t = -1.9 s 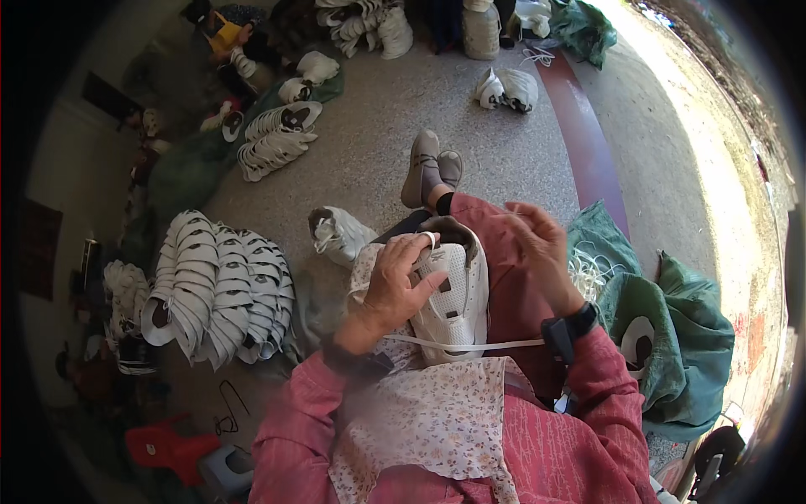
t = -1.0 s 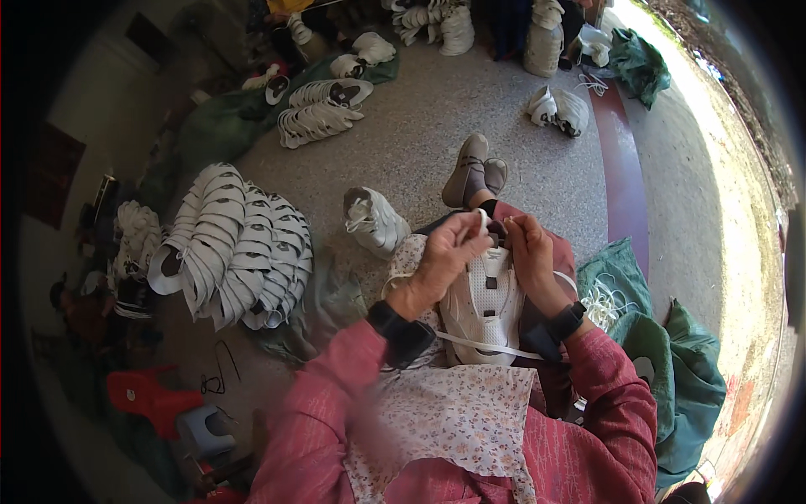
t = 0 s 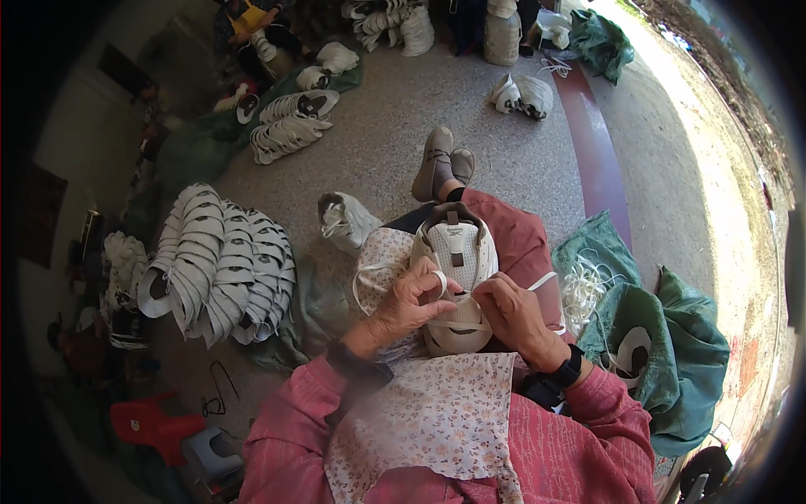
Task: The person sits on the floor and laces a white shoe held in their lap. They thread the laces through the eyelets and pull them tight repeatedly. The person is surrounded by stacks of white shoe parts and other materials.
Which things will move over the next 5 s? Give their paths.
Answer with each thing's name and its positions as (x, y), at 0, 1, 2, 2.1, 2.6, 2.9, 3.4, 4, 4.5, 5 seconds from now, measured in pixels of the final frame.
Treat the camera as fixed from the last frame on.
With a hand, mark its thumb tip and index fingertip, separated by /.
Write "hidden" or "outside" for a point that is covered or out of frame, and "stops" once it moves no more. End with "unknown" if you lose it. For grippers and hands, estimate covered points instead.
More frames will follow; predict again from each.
white shoelace: (457, 325) (458, 326) (462, 325) (461, 324) (427, 309) (432, 309) (435, 307) (431, 301) (483, 324) (460, 293)
left hand: (455, 311)/(458, 293) (454, 311)/(455, 296) (450, 296)/(443, 288) (449, 297)/(442, 290) (305, 309)/(301, 307) (335, 311)/(331, 310) (317, 288)/(327, 309) (394, 374)/(399, 362) (425, 293)/(418, 279) (261, 284)/(264, 297)
right hand: (479, 298)/(481, 292) (478, 306)/(477, 296) (477, 301)/(459, 290) (473, 301)/(460, 290) (492, 440)/(465, 422) outside/(371, 502) (480, 448)/(444, 404) (411, 370)/(384, 327) (661, 260)/(643, 260) (715, 304)/(713, 298)

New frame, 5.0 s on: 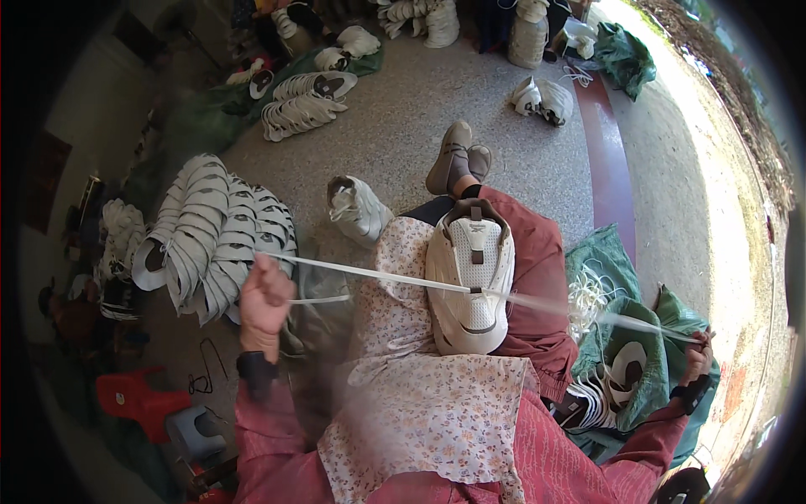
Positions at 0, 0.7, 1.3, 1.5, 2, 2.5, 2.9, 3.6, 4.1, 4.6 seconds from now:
white shoelace: (475, 291) (474, 288) (482, 289) (496, 290) (489, 294) (492, 297) (492, 290) (489, 291) (477, 283) (439, 293)
left hand: (269, 264)/(271, 277) (149, 355)/(152, 347) (393, 250)/(404, 239) (460, 277)/(469, 265) (485, 288)/(488, 280) (490, 290)/(491, 287) (487, 286)/(492, 278) (490, 284)/(494, 276) (458, 250)/(461, 241) (283, 251)/(277, 231)
right hand: (714, 329)/(712, 323) (657, 299)/(651, 295) (691, 332)/(690, 326) (694, 328)/(692, 322) (511, 297)/(511, 297) (501, 301)/(497, 301) (504, 296)/(500, 269) (498, 301)/(505, 280) (495, 303)/(506, 281) (478, 296)/(481, 287)

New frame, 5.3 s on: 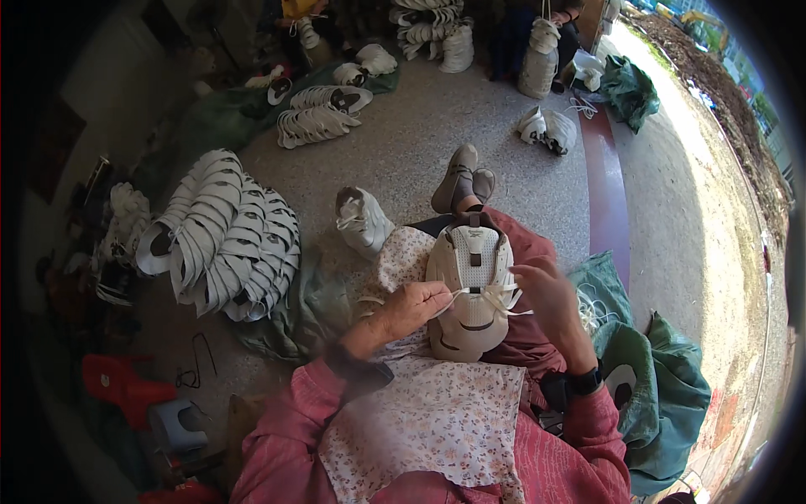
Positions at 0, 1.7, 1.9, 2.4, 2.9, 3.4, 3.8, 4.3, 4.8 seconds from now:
white shoelace: (485, 295) (484, 304) (481, 305) (478, 308) (478, 309) (496, 284) (490, 264) (488, 274) (479, 285)
left hand: (450, 297)/(447, 308) (453, 303)/(438, 291) (451, 304)/(436, 294) (448, 306)/(436, 296) (444, 304)/(437, 298) (469, 314)/(449, 294) (472, 311)/(473, 261) (461, 212)/(477, 189) (460, 220)/(476, 236)
right hand: (521, 283)/(517, 273) (464, 291)/(459, 289) (460, 293)/(457, 290) (460, 294)/(462, 291) (460, 296)/(462, 292) (566, 179)/(558, 183) (537, 171)/(529, 172) (486, 205)/(486, 204) (466, 229)/(470, 212)

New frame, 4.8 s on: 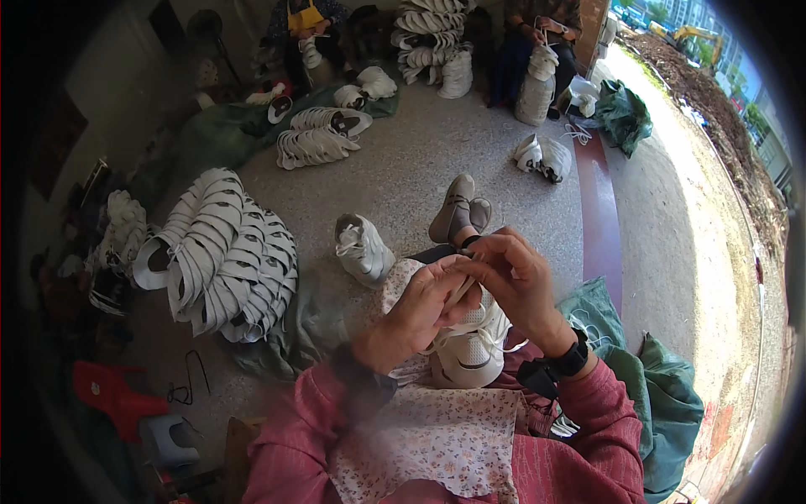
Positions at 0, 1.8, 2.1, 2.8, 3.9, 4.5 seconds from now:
white shoelace: (482, 321) (554, 272) (544, 272) (523, 272) (518, 296) (509, 295)
left hand: (466, 260)/(480, 275) (473, 411)/(488, 371) (477, 409)/(493, 375) (469, 287)/(472, 257) (457, 329)/(459, 323) (450, 330)/(459, 324)
right hand: (470, 269)/(476, 252) (710, 102)/(702, 92) unknown

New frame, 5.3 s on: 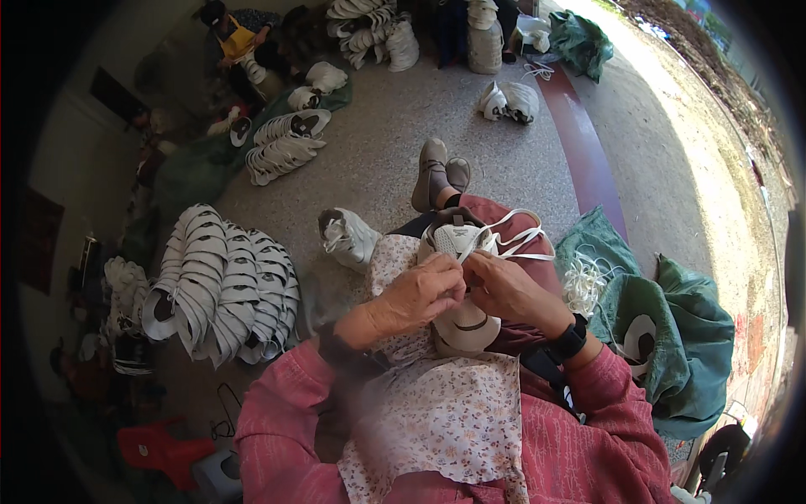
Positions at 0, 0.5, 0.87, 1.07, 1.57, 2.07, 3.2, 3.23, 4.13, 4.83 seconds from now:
left hand: (455, 299)/(455, 290) (444, 297)/(447, 279) (448, 292)/(445, 279) (451, 293)/(444, 280) (449, 301)/(448, 283) (459, 279)/(474, 252) (458, 267)/(472, 260) (457, 267)/(472, 259) (460, 262)/(477, 262) (461, 269)/(476, 265)
right hand: (477, 287)/(472, 278) (471, 280)/(467, 275) (461, 272)/(463, 265) (465, 254)/(469, 247) (493, 263)/(495, 256) (483, 294)/(482, 284) (492, 301)/(486, 285) (491, 301)/(486, 284) (480, 295)/(483, 284) (480, 294)/(480, 281)

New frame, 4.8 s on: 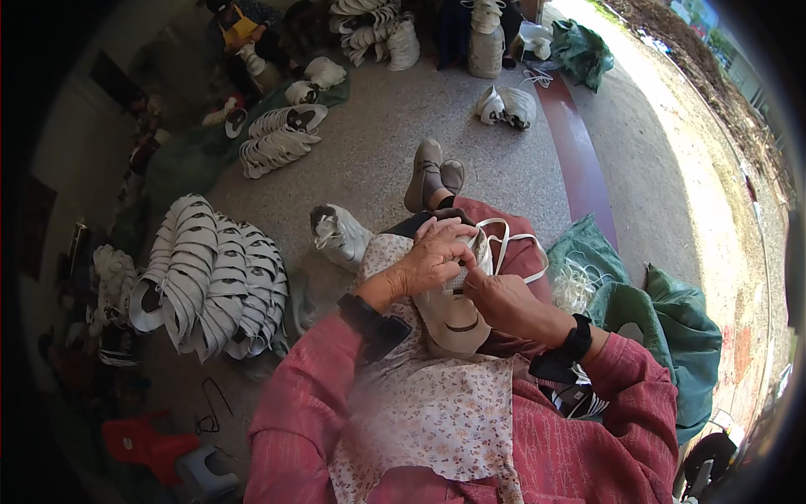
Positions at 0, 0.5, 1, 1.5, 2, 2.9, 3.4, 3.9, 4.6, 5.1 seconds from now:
white sneaker upper: (452, 286) (455, 288) (451, 291) (451, 288) (457, 286) (496, 251) (465, 271) (454, 277) (433, 281) (463, 269)
white shoelace: (494, 249) (485, 251) (493, 252) (491, 250) (491, 251) (444, 172) (394, 102) (454, 124) (500, 147) (478, 261)
left hand: (455, 270)/(469, 267) (468, 279)/(467, 275) (473, 275)/(463, 270) (474, 269)/(464, 264) (465, 241)/(464, 248) (496, 274)/(475, 219) (481, 282)/(464, 229) (433, 273)/(454, 241) (437, 233)/(439, 227) (291, 279)/(296, 276)
right hand: (472, 296)/(473, 283) (484, 268)/(488, 256) (484, 294)/(485, 283) (478, 303)/(481, 291) (465, 311)/(479, 304) (529, 127)/(512, 115) unknown

